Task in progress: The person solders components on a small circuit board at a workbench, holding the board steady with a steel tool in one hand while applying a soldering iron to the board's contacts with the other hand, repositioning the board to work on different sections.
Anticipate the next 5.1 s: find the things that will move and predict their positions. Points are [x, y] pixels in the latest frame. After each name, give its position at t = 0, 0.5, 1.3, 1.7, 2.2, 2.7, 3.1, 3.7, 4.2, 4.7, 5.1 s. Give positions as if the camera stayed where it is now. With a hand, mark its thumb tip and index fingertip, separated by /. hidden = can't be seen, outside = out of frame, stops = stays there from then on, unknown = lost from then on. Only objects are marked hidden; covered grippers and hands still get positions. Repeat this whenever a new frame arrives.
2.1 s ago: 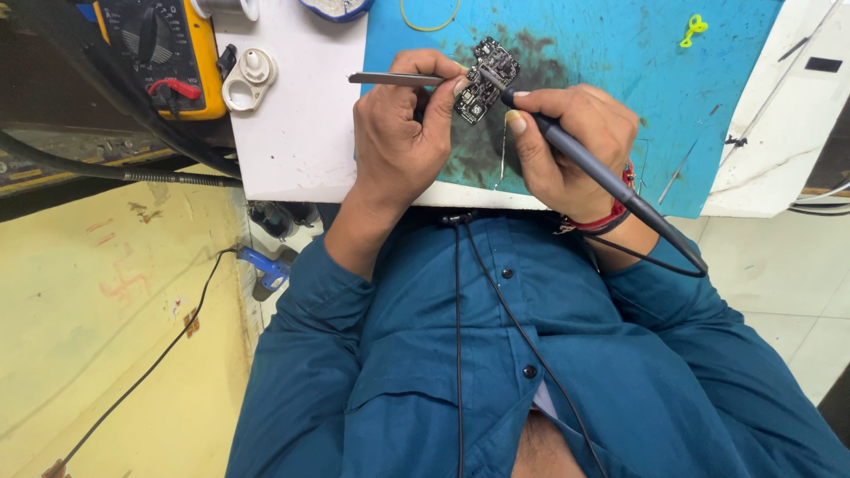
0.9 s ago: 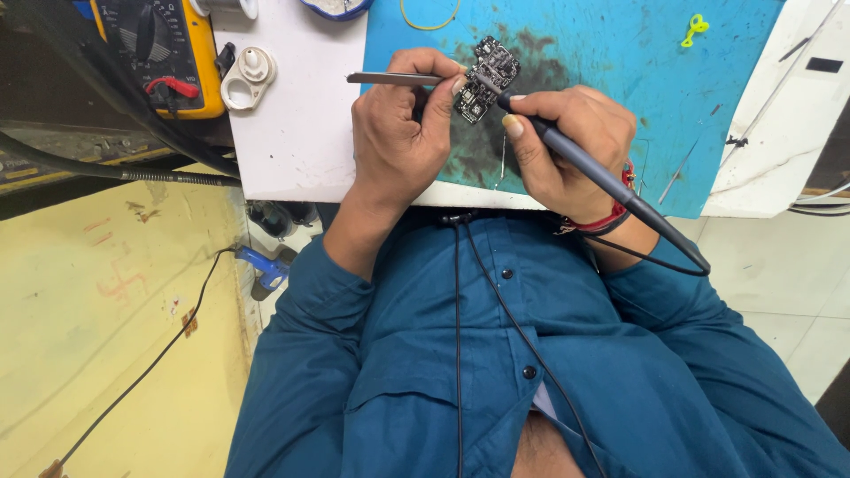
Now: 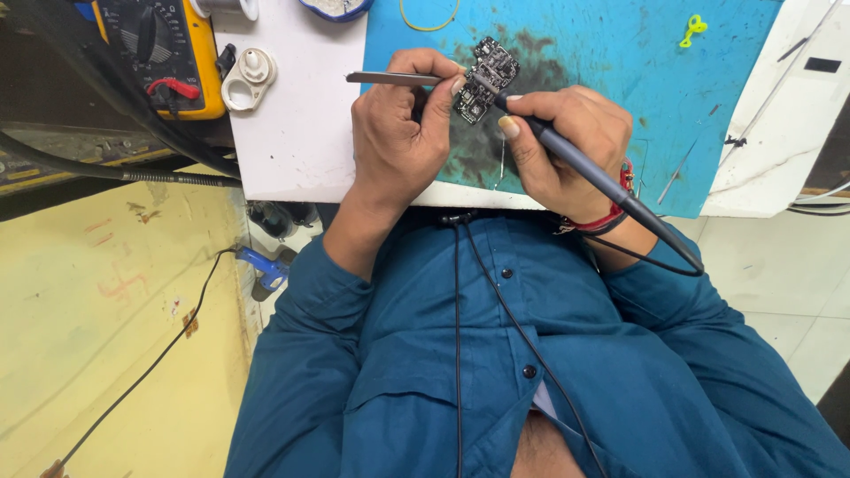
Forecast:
dark grey soldering iron: [568, 154] [566, 156] [529, 132] [565, 133] [577, 158] stops
right hand: [500, 119]/[516, 107] [501, 119]/[514, 104] [492, 116]/[508, 77] [528, 102]/[553, 75] [523, 115]/[527, 116] stops

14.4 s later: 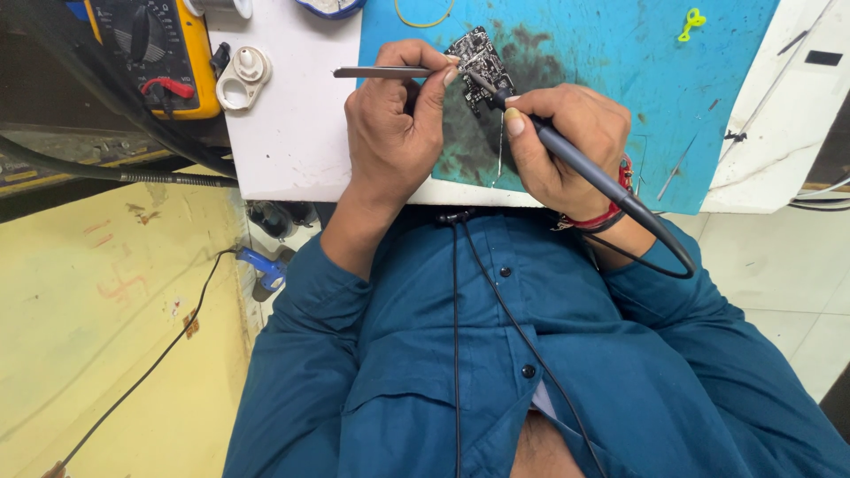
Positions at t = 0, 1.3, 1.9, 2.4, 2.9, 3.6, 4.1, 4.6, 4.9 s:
dark grey soldering iron: [564, 151] [571, 146] [569, 146] [569, 146] [571, 148] [532, 124] [545, 126] [590, 148] [576, 151]
right hand: [510, 109]/[520, 107] [513, 104]/[520, 101] [514, 104]/[521, 104] [513, 104]/[520, 104] [515, 105]/[520, 105] [504, 117]/[512, 71] [515, 107]/[531, 57] [533, 102]/[536, 102] [521, 107]/[525, 110]

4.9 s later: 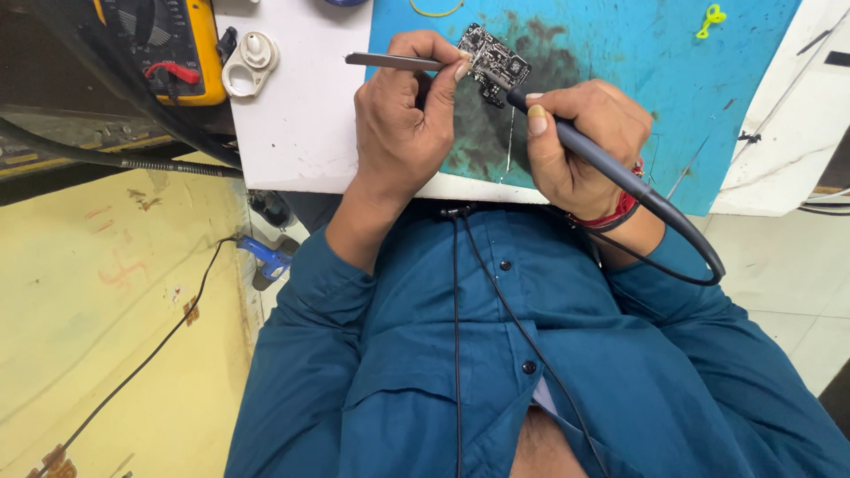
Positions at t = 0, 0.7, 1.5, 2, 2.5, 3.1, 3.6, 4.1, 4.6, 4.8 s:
small black circuit board: [493, 62] [498, 63] [497, 62] [497, 63] [498, 62] [497, 64] [503, 59] [536, 51] [538, 42] [532, 40]
steel tweezers: [404, 62] [407, 61] [407, 61] [407, 63] [408, 61] [404, 62] [409, 57] [433, 52] [436, 44] [429, 46]
dark grey soldering iron: [590, 150] [586, 152] [579, 153] [578, 154] [578, 152] [582, 153] [594, 144] [591, 93] [623, 107] [648, 134]
left hand: [460, 59]/[452, 56] [464, 60]/[456, 56] [465, 58]/[457, 57] [465, 61]/[457, 60] [465, 59]/[457, 59] [460, 58]/[452, 54] [470, 52]/[462, 49] [497, 48]/[484, 37] stops
right hand: [535, 104]/[539, 107] [536, 107]/[542, 107] [531, 107]/[537, 104] [529, 109]/[536, 104] [529, 107]/[535, 101] [531, 105]/[538, 103] [548, 99]/[553, 74] [568, 75]/[576, 38] [590, 75]/[621, 39] [590, 88]/[595, 82]

